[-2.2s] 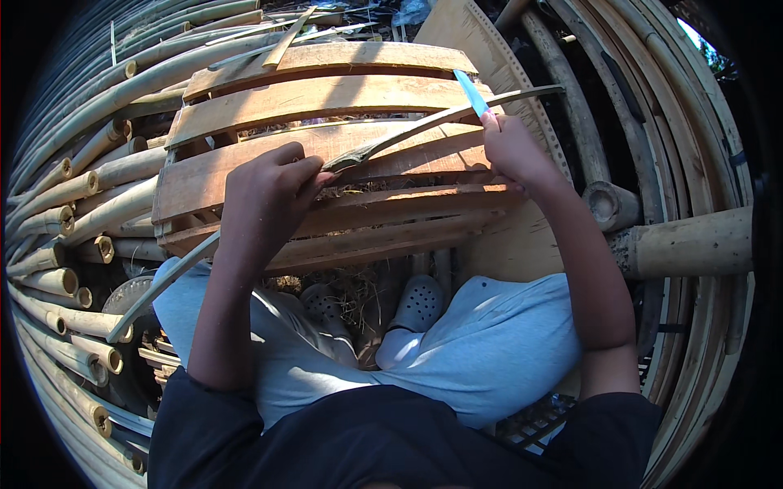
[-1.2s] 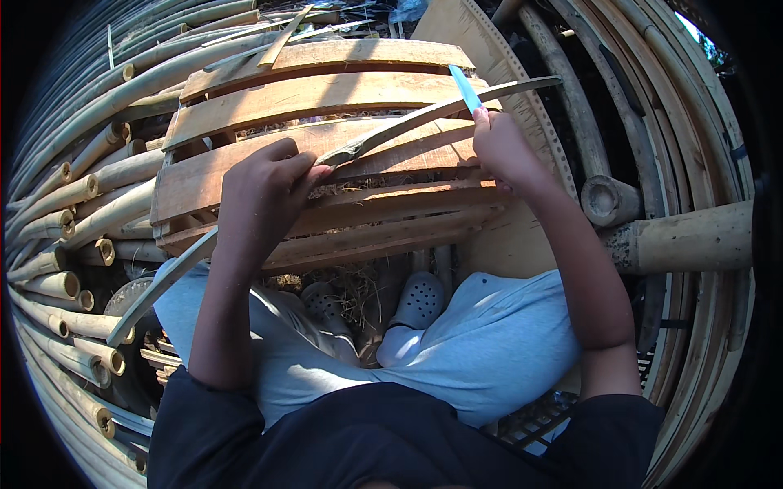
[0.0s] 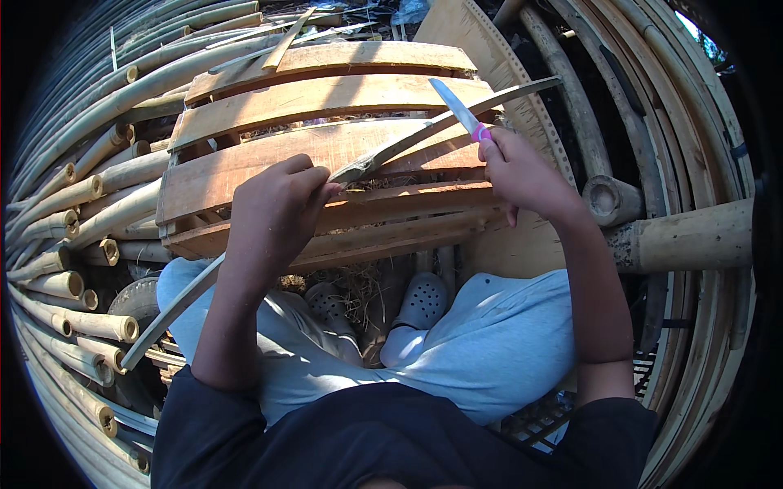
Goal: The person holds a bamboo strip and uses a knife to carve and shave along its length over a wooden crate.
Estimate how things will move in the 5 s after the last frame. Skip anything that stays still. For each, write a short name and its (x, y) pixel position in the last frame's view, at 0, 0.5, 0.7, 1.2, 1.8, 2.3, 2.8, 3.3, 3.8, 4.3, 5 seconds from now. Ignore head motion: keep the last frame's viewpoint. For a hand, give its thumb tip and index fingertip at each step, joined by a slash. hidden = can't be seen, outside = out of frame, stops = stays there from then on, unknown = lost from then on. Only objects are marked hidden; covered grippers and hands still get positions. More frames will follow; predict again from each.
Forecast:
knife with pink handle: (475, 127) (583, 127) (534, 114) (492, 118) (471, 119) (455, 123) (428, 137) (423, 151) (427, 143) (451, 127) (457, 131)
left hand: (331, 190)/(318, 187) (348, 194)/(334, 180) (344, 191)/(332, 178) (346, 192)/(338, 176) (344, 192)/(338, 178) (344, 191)/(335, 181) (345, 191)/(334, 182) (340, 193)/(336, 178) stops
right hand: (480, 145)/(483, 169) (580, 136)/(562, 146) (538, 124)/(524, 132) (489, 123)/(494, 131) (473, 111)/(476, 149) (451, 120)/(462, 163) (441, 128)/(449, 170) (435, 141)/(441, 173) (440, 133)/(443, 170) (455, 128)/(450, 157) (438, 145)/(428, 176)

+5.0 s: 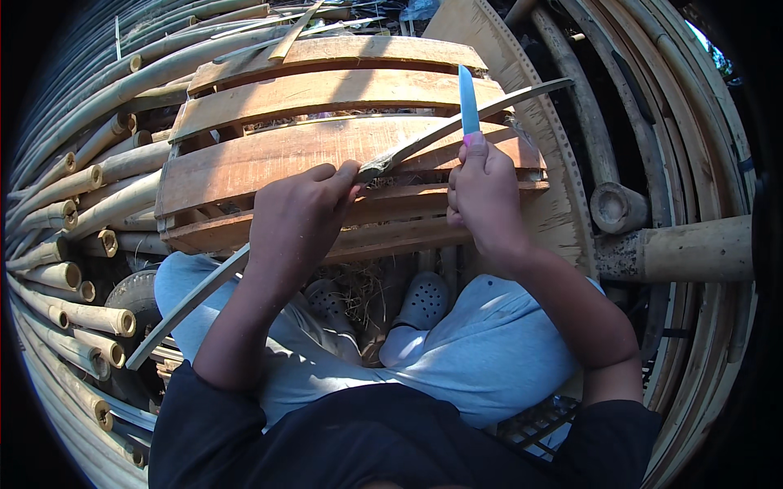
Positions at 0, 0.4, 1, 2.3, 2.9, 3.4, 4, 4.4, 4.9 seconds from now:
long thin bamboo strip: (376, 167) (378, 166) (381, 165) (381, 167) (379, 168) (308, 162) (351, 154) stops
knife with pink handle: (472, 131) (451, 145) (419, 167) (427, 161) (421, 163) (502, 103) (535, 81) (528, 114) (511, 113)
left hand: (353, 191)/(352, 172) (353, 191)/(353, 172) (354, 191)/(354, 171) (355, 192)/(354, 176) (353, 191)/(351, 176) (276, 182)/(279, 165) (337, 168)/(329, 160) (341, 163)/(328, 155) (344, 166)/(330, 159)
right hand: (453, 145)/(441, 175) (438, 151)/(434, 183) (428, 157)/(425, 191) (436, 151)/(437, 185) (430, 156)/(438, 186) (494, 116)/(504, 99) (519, 91)/(521, 95) (531, 115)/(528, 133) (519, 111)/(514, 141)

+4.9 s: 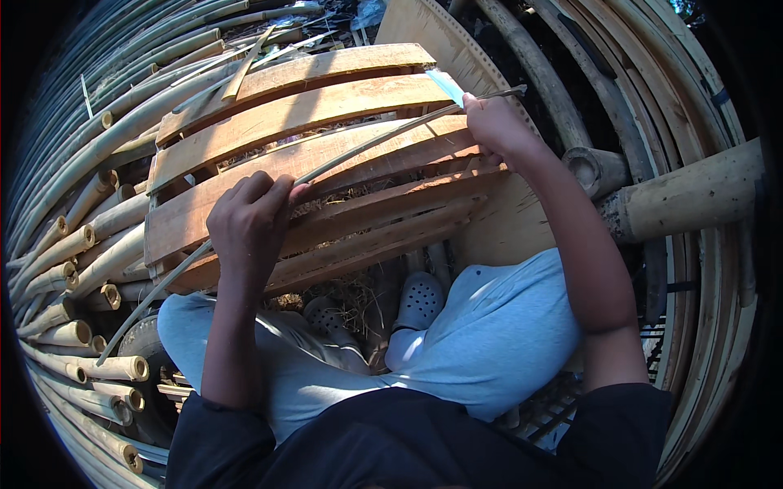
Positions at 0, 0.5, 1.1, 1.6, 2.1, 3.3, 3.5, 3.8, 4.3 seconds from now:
knife with pink handle: (462, 99) (450, 106) (404, 133) (397, 133) (417, 118) (464, 81) (455, 81) (476, 81) (394, 124)
left hand: (302, 189)/(288, 184) (313, 190)/(297, 184) (317, 192)/(299, 191) (317, 191)/(300, 191) (318, 189)/(300, 189) (291, 199)/(287, 191) (284, 187)/(277, 177) (292, 186)/(283, 177) (305, 191)/(293, 188)
right hand: (470, 96)/(472, 127) (456, 101)/(461, 135) (421, 122)/(429, 153) (416, 122)/(424, 156) (407, 127)/(416, 164) (457, 94)/(463, 84) (453, 85)/(460, 81) (469, 78)/(469, 104) (402, 114)/(413, 140)

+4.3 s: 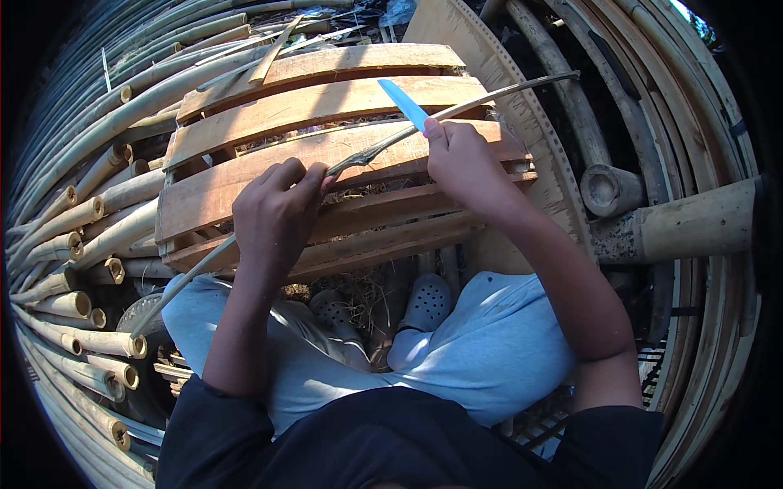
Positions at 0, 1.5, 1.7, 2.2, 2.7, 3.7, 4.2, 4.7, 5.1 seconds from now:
long thin bamboo strip: (350, 161) (355, 164) (358, 163) (345, 164) (322, 161) (303, 164) stops
knife with pink handle: (423, 123) (400, 153) (446, 121) (450, 121) (515, 95) (474, 110) (474, 106) (453, 107) (457, 108)
left hand: (329, 180)/(318, 176) (329, 183)/(323, 175) (331, 181)/(325, 174) (320, 182)/(312, 172) (305, 178)/(293, 167) (286, 177)/(276, 166) stops
right hand: (433, 114)/(440, 142) (415, 146)/(417, 175) (441, 130)/(434, 166) (456, 119)/(460, 158) (505, 100)/(504, 123) (473, 108)/(476, 142) (468, 105)/(464, 137) (444, 113)/(450, 145) (447, 117)/(452, 146)

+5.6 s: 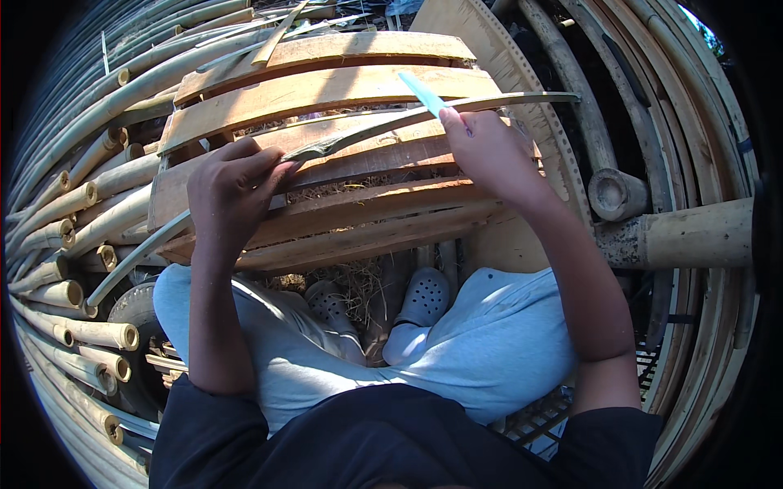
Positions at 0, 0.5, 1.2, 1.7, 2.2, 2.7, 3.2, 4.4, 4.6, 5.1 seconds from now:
knife with pink handle: (443, 111) (430, 120) (411, 133) (473, 103) (397, 140) (403, 134) (425, 128) (476, 107) (428, 128) (508, 102)
right hand: (446, 111)/(455, 143) (441, 120)/(452, 149) (421, 129)/(433, 157) (450, 110)/(459, 143) (407, 138)/(419, 171) (410, 135)/(417, 177) (403, 151)/(412, 170) (458, 118)/(464, 141) (436, 127)/(448, 151) (486, 105)/(493, 127)

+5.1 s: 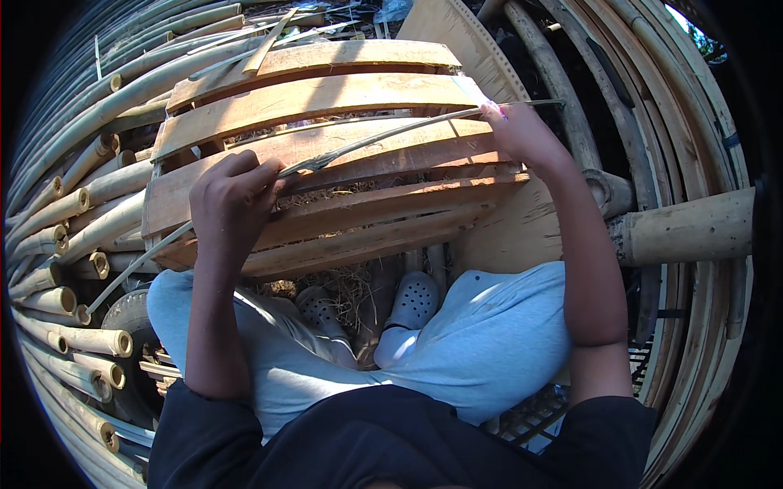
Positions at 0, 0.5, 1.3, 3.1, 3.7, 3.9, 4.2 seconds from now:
long thin bamboo strip: (308, 164) (300, 166) (305, 163) (304, 160) (301, 162) (292, 150) (266, 133)
knife with pink handle: (488, 106) (456, 110) (434, 118) (444, 113) (401, 139) (486, 115) (434, 157)
left hand: (276, 185)/(274, 171) (280, 184)/(272, 173) (282, 182)/(271, 172) (289, 176)/(274, 169) (286, 177)/(269, 170) (279, 168)/(264, 158) (253, 154)/(238, 146)
right hand: (466, 110)/(473, 132) (454, 117)/(466, 142) (425, 126)/(432, 151) (426, 127)/(441, 148) (401, 149)/(419, 173) (490, 123)/(494, 149) (447, 172)/(453, 174)

